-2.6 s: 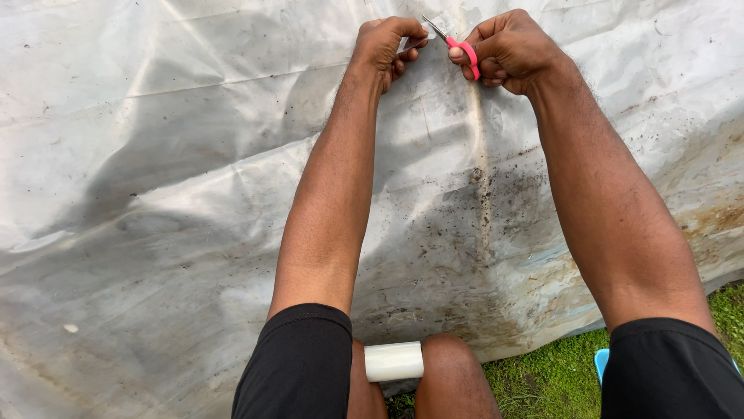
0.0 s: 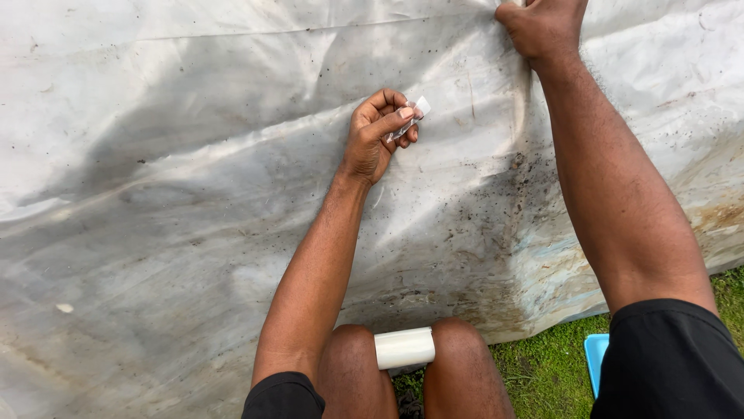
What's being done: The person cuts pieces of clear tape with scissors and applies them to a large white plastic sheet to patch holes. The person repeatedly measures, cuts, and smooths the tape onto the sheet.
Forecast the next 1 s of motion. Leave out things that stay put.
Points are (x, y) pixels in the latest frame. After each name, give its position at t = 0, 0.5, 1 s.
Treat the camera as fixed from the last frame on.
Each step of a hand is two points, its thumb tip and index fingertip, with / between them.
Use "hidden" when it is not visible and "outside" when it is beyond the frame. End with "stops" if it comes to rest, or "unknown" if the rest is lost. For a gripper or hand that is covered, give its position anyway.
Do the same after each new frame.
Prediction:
piece of clear tape: (409, 118) (404, 130) (427, 173)
large white plastic sheet: (279, 186) (288, 211) (298, 239)
left hand: (407, 112)/(404, 109) (401, 127)/(398, 122) (421, 164)/(419, 163)

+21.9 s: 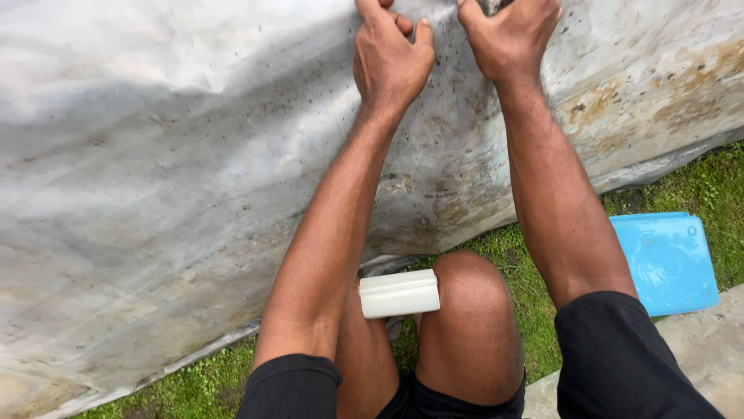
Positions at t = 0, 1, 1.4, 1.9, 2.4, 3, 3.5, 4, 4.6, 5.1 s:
red-handled scissors: hidden (494, 108) (471, 190) (483, 248) (481, 218) (496, 235) (507, 247) (500, 246) (537, 276) (538, 282)
large white plastic sheet: (244, 163) (219, 151) (219, 151) (219, 151) (219, 151) (219, 151) (257, 165) (251, 162) (294, 173) (306, 177)
right hand: (467, 3)/outside (463, 117)/(492, 75) (460, 180)/(478, 150) (473, 230)/(482, 209) (471, 203)/(494, 170) (469, 231)/(470, 191) (509, 219)/(496, 220) (493, 215)/(489, 227) (518, 256)/(518, 258) (522, 262)/(522, 264)

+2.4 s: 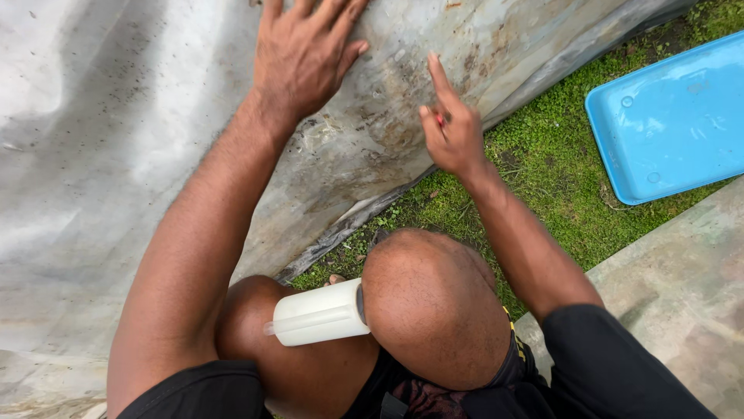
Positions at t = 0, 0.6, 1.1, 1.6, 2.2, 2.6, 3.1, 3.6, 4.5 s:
red-handled scissors: (441, 120) (474, 135) (497, 145) (489, 146) (539, 170) (542, 177) (538, 176) stops
large white plastic sheet: (157, 145) (157, 145) (182, 143) (179, 141) (219, 138) (233, 139) (197, 135) (190, 125) (278, 147)
left hand: (364, 41)/outside (365, 69)/(366, 31) (381, 109)/(391, 63) (355, 81)/(353, 31) (396, 111)/(403, 65) (430, 173)/(455, 129) (400, 78)/(390, 18) unknown
right hand: (424, 105)/(435, 51) (448, 139)/(430, 90) (489, 108)/(478, 115) (469, 110)/(470, 126) (509, 152)/(511, 154) (518, 158)/(518, 160) (512, 157)/(513, 160) (506, 150)/(507, 155) (508, 150)/(511, 156)

